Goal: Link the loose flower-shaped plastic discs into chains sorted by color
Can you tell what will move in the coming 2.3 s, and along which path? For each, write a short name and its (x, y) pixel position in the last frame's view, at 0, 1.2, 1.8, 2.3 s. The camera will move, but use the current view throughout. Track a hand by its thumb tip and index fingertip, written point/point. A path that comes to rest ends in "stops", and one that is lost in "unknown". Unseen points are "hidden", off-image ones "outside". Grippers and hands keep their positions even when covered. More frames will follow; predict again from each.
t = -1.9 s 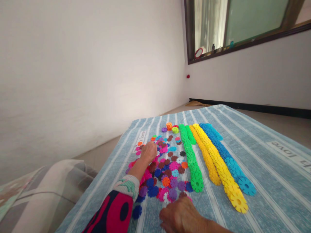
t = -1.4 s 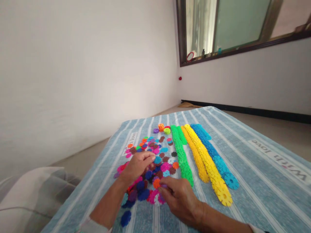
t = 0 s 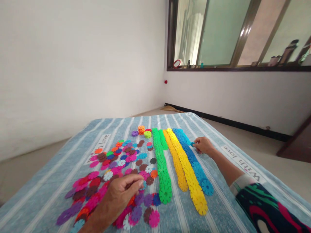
left hand: (143, 181)/(146, 183) (143, 187)/(147, 189) (143, 191)/(145, 200) (142, 192)/(142, 201)
right hand: (191, 144)/(193, 146) (189, 144)/(191, 143) (193, 146)/(193, 148) (149, 208)/(154, 220)

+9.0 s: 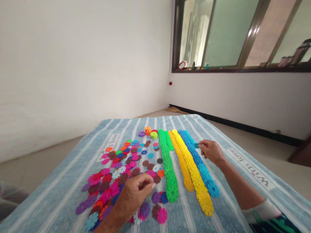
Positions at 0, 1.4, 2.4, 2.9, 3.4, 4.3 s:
right hand: (198, 145)/(196, 148) (196, 147)/(198, 148) (149, 232)/outside outside outside outside

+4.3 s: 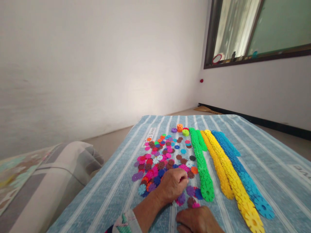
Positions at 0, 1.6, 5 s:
left hand: (185, 181)/(184, 185) (165, 151)/(167, 151) (170, 148)/(165, 146)
right hand: (180, 229)/(185, 230) (173, 227)/(181, 227) (181, 220)/(182, 228)

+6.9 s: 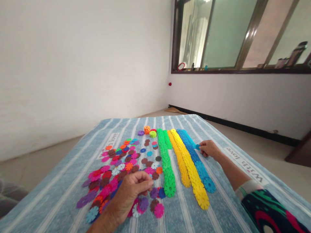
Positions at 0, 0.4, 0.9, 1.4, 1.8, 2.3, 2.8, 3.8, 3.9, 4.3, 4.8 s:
left hand: (154, 182)/(151, 186) (155, 183)/(151, 188) (155, 184)/(152, 189) (156, 184)/(152, 191) (155, 186)/(152, 192) (155, 189)/(154, 193) (149, 181)/(149, 182) (149, 170)/(153, 170) (150, 170)/(154, 169) (156, 177)/(163, 170) (155, 174)/(161, 167)
right hand: (196, 146)/(197, 148) (194, 147)/(195, 148) (194, 147)/(196, 147) (194, 150)/(196, 151) (195, 150)/(197, 151) (198, 149)/(198, 151) (157, 195)/(158, 202) outside outside outside outside

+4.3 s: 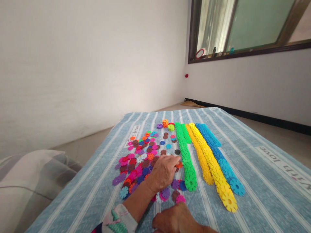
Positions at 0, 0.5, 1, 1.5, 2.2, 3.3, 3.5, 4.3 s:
left hand: (175, 167)/(182, 161) (174, 164)/(180, 158) (175, 162)/(178, 159) (176, 163)/(178, 159) (175, 160)/(177, 162) (169, 156)/(170, 159) (166, 152)/(167, 155) (168, 146)/(168, 147)

